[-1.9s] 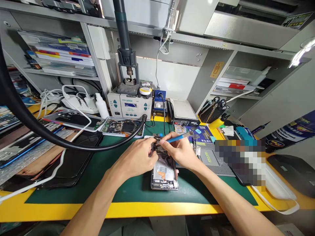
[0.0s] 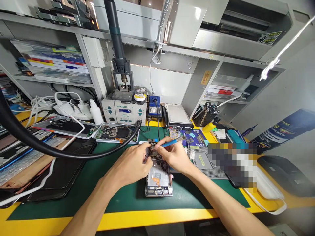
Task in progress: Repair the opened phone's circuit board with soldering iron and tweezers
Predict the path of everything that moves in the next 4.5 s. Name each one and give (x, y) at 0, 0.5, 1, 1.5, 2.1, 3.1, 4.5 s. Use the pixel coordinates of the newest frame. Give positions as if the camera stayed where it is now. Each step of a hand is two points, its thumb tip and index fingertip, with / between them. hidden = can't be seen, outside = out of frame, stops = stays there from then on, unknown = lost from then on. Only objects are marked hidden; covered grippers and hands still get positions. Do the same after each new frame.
blue-handled precision tool: (169, 143) (170, 141) (170, 141) (173, 140) (176, 139) (178, 138) hidden
left hand: (147, 157)/(152, 154) (147, 157)/(153, 149) (147, 157)/(153, 149) (147, 157)/(152, 148) (147, 157)/(152, 149) (147, 157)/(152, 149) (155, 154)/(151, 150)
right hand: (156, 144)/(158, 148) (157, 144)/(160, 147) (158, 143)/(160, 147) (160, 142)/(161, 147) (165, 140)/(165, 144) (167, 139)/(167, 143) (217, 137)/(218, 135)

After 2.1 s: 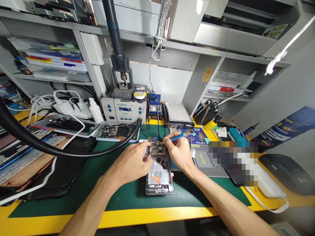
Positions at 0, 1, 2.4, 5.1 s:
left hand: (147, 155)/(152, 147) (147, 156)/(152, 148) (156, 152)/(152, 148) unknown
right hand: (165, 138)/(165, 143) (168, 137)/(168, 142) (218, 136)/(220, 133) unknown

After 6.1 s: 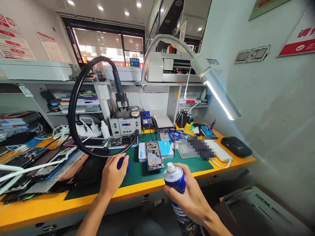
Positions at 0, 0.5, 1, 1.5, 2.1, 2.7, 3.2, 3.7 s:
blue and black spray can: (181, 200) (189, 172) (180, 158) (175, 157) (176, 156) (175, 161) (185, 165) (180, 160)
blue plastic spray can cap: (123, 165) (122, 161) (120, 158) stops
left hand: (129, 157)/(126, 155) (147, 151)/(145, 146) (150, 149)/(148, 146) stops
right hand: (166, 185)/(171, 166) (169, 156)/(168, 137) (161, 149)/(157, 136) (157, 147)/(154, 135) (158, 147)/(154, 135) (157, 153)/(151, 140) (164, 157)/(159, 142) (161, 150)/(157, 137)

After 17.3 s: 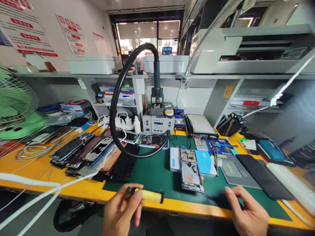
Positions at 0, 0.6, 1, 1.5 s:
yellow-handled screwdriver: (146, 195) (198, 142) (208, 147) (205, 150)
left hand: (155, 182)/(154, 184) (193, 137)/(193, 141) (202, 144)/(197, 149) (182, 147)/(184, 150)
right hand: (226, 191)/(228, 200) (206, 146)/(203, 142) (204, 146)/(197, 145) (198, 151)/(198, 153)

